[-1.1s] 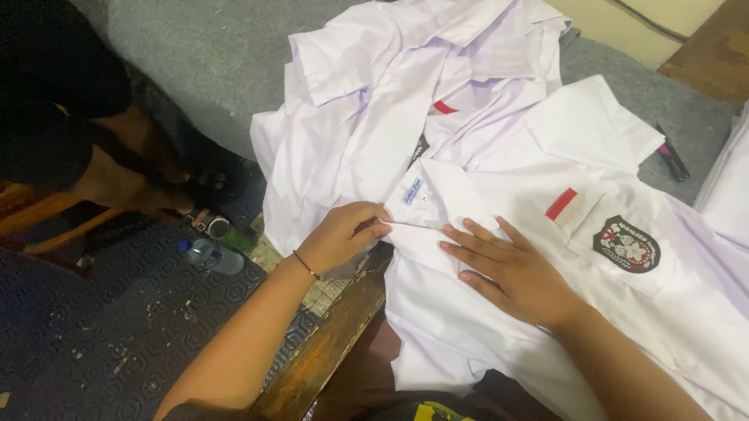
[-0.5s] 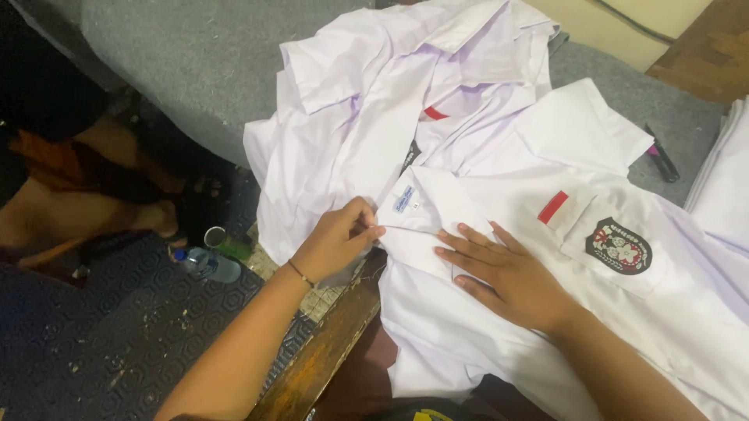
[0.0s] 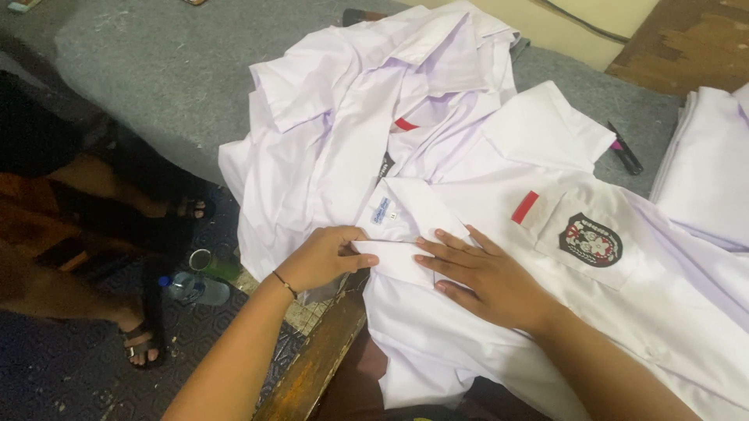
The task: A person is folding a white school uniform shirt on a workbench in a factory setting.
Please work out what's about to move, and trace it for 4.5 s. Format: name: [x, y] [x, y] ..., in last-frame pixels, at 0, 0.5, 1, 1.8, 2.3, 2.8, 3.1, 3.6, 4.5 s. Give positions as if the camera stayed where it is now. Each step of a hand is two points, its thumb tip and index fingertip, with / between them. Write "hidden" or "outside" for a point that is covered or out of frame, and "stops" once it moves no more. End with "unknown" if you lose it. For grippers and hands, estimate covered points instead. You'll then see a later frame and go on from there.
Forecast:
white school uniform shirt with badge: [576, 295] [579, 295] [576, 295] [572, 295] [572, 296] [576, 299] [577, 304] [600, 308] [609, 314]
left hand: [377, 261]/[372, 250] [377, 257]/[377, 257] [376, 262]/[369, 264] [364, 238]/[352, 223] [356, 235]/[356, 225] [436, 243]/[447, 203] [414, 227]/[417, 185] [394, 234]/[390, 194] [400, 283]/[376, 262]
right hand: [438, 286]/[417, 261] [440, 286]/[419, 263] [438, 286]/[416, 264] [439, 285]/[414, 257] [441, 286]/[415, 257] [441, 289]/[421, 259] [442, 290]/[420, 263] [560, 356]/[540, 315] outside

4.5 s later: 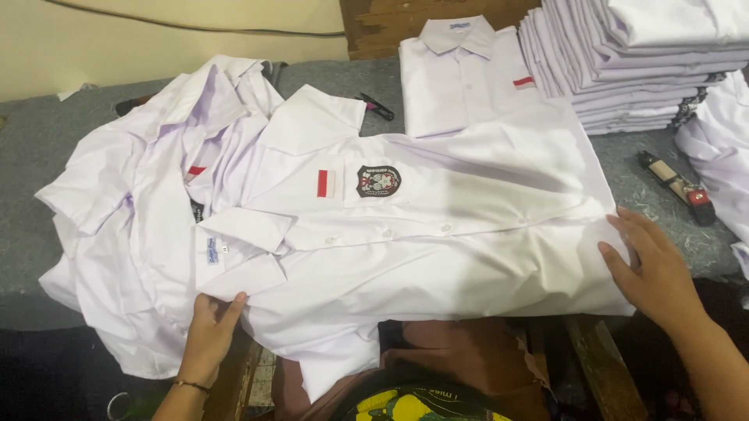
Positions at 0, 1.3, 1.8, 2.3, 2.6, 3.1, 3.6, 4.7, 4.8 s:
left hand: [242, 294]/[226, 291] [314, 265]/[300, 236] [345, 256]/[342, 231] [345, 255]/[343, 233] [344, 256]/[344, 236] [344, 256]/[344, 239] [337, 252]/[346, 250] [280, 185]/[261, 157] [280, 185]/[262, 158]
right hand: [605, 251]/[612, 220] [567, 201]/[585, 203] [637, 178]/[637, 196] [605, 203]/[613, 219] [611, 191]/[620, 205] [628, 215]/[632, 223] [588, 217]/[603, 220] [597, 113]/[589, 104] [594, 124]/[586, 108]

